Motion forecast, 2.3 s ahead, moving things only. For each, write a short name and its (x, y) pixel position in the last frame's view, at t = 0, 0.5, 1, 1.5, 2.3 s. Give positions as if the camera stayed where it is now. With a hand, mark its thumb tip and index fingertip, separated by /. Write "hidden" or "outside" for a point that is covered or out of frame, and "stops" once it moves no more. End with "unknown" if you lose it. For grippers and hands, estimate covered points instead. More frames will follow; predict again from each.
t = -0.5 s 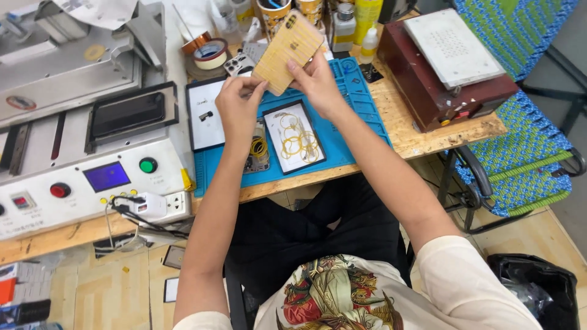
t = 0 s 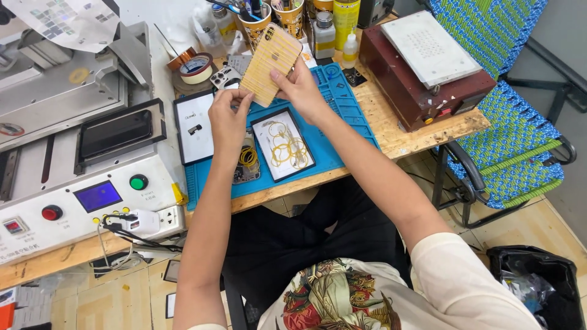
gold phone with striped back: (271, 65) (277, 59) (275, 61) (260, 108) (264, 110)
left hand: (252, 95)/(250, 95) (248, 93)/(247, 95) (246, 91)/(244, 94) (222, 84)/(228, 80) (226, 87)/(228, 87)
right hand: (271, 71)/(274, 57) (279, 62)/(280, 47) (277, 62)/(279, 48) (252, 97)/(246, 81) (254, 97)/(248, 85)

